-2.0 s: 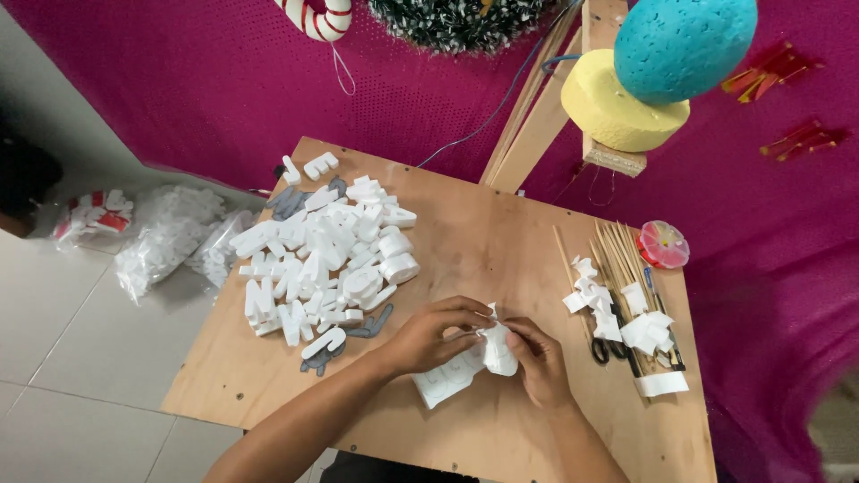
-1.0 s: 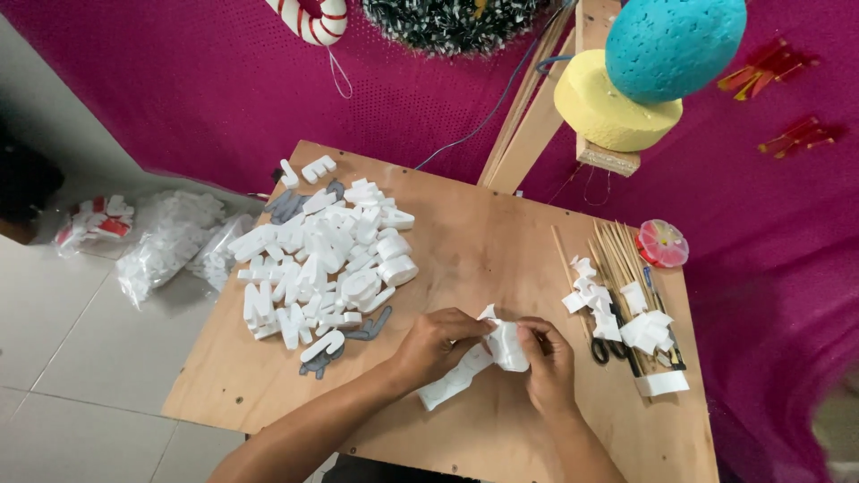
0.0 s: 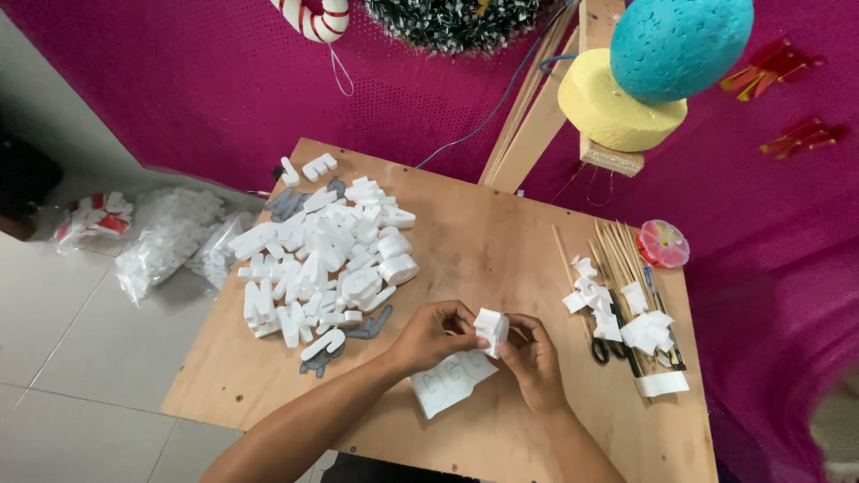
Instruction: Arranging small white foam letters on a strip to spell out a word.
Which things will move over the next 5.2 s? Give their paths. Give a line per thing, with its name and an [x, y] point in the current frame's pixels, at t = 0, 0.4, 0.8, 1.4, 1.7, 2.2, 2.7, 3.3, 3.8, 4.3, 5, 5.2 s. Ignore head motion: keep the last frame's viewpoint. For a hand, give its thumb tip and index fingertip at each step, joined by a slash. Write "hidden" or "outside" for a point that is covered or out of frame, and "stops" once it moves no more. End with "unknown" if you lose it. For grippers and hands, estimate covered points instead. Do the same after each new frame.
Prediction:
white foam letter: [493, 334] [495, 337] [497, 342] [499, 349] [500, 351] [499, 349] [520, 341] [507, 339] [505, 335] [501, 334] stops
white foam offcut chunk: hidden hidden hidden hidden hidden hidden [484, 321] [456, 330] [463, 348] hidden hidden hidden
left hand: [488, 346]/[475, 332] [489, 348]/[475, 337] [486, 349]/[473, 336] [486, 358]/[487, 337] [486, 357]/[488, 337] [486, 355]/[485, 340] [482, 339]/[478, 330] [472, 336]/[480, 317] [490, 355]/[490, 344] [486, 355]/[484, 352] [478, 346]/[488, 351] [477, 346]/[485, 350]
right hand: [502, 344]/[505, 322] [502, 344]/[506, 322] [514, 346]/[505, 322] [506, 358]/[497, 326] [504, 362]/[502, 331] [501, 355]/[496, 327] [527, 340]/[526, 317] [511, 339]/[515, 319] [504, 341]/[510, 323] [502, 342]/[507, 324] [500, 343]/[501, 324] [498, 345]/[498, 327]

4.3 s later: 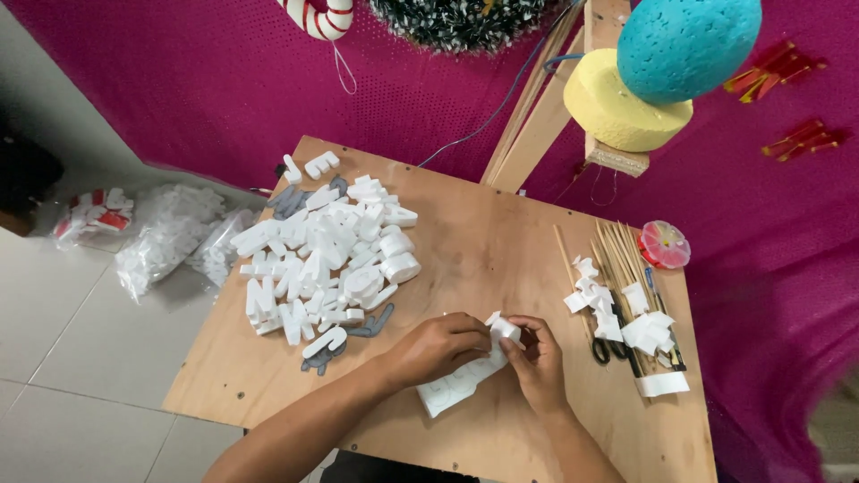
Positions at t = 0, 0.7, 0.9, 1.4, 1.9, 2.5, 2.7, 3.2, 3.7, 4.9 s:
left hand: [488, 353]/[486, 350] [480, 344]/[490, 349] [479, 344]/[487, 348] [462, 314]/[465, 313] [489, 340]/[490, 329] [486, 336]/[487, 330] [485, 335]/[487, 327] [482, 339]/[491, 328] [483, 336]/[487, 326] [465, 308]/[463, 306]
right hand: [503, 340]/[509, 322] [502, 341]/[503, 322] [500, 344]/[499, 325] [531, 332]/[526, 316] [514, 346]/[517, 325] [509, 348]/[516, 328] [508, 348]/[515, 327] [507, 347]/[510, 327] [505, 350]/[511, 330] [512, 349]/[517, 327]

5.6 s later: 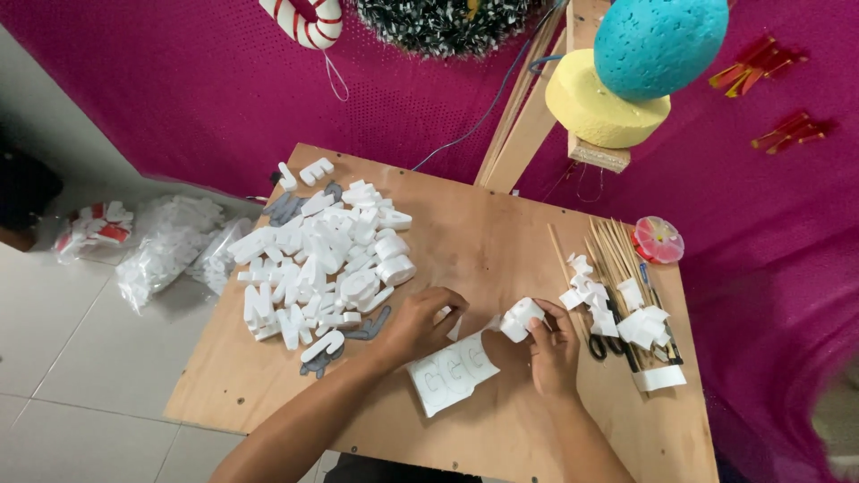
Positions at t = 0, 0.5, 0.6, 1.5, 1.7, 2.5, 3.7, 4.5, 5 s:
white foam letter: [521, 319] [521, 320] [523, 320] hidden hidden [522, 320] [576, 319] [488, 334] [488, 341]
white foam offcut chunk: [452, 326] [453, 325] [456, 325] [526, 337] [620, 325] [584, 328] stops
left hand: [457, 312]/[463, 309] [450, 309]/[459, 308] [453, 313]/[461, 311] [541, 322]/[552, 325] [608, 320]/[620, 325] [446, 328]/[463, 307] [537, 329]/[563, 313] [489, 347]/[498, 317] [492, 345]/[500, 319]
right hand: [532, 321]/[536, 303] [533, 319]/[534, 303] [534, 319]/[535, 303] [527, 322]/[524, 310] [537, 321]/[534, 310] [536, 317]/[536, 302] [597, 328]/[602, 308] [515, 347]/[514, 328] [504, 347]/[504, 335]

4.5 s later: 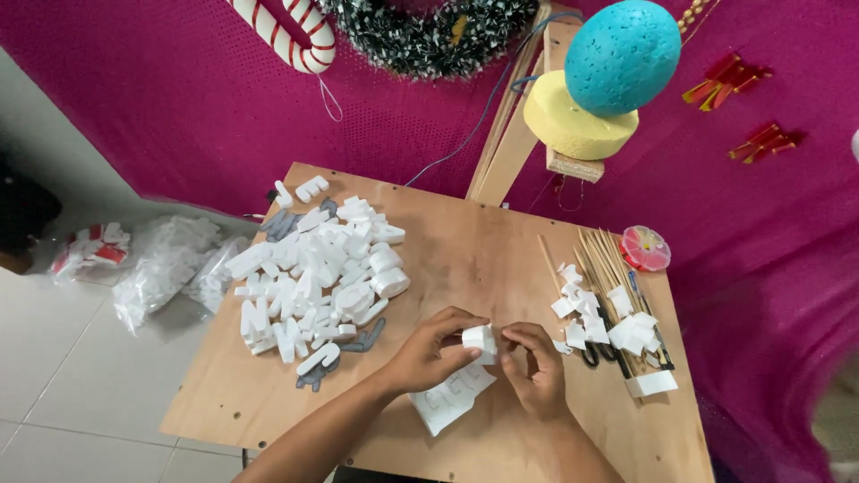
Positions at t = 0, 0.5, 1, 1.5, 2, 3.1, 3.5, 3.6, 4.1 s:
white foam letter: [479, 342] [479, 349] [479, 356] [468, 337] [464, 339] [455, 289] [462, 258] [464, 253] [465, 248]
small white foam scrap: hidden hidden hidden [527, 330] [596, 326] stops
left hand: [479, 354]/[487, 324] [482, 352]/[489, 327] [488, 388]/[497, 332] [478, 365]/[473, 307] [475, 358]/[475, 310] [468, 313]/[453, 267] [469, 275]/[456, 241] [474, 269]/[457, 236] [457, 243]/[453, 226]
right hand: [505, 354]/[504, 336] [495, 355]/[494, 342] [498, 357]/[498, 351] [539, 334]/[543, 326] [595, 321]/[594, 299] [514, 326]/[508, 319] [507, 336]/[498, 328] [504, 335]/[495, 323] [514, 291]/[506, 280]

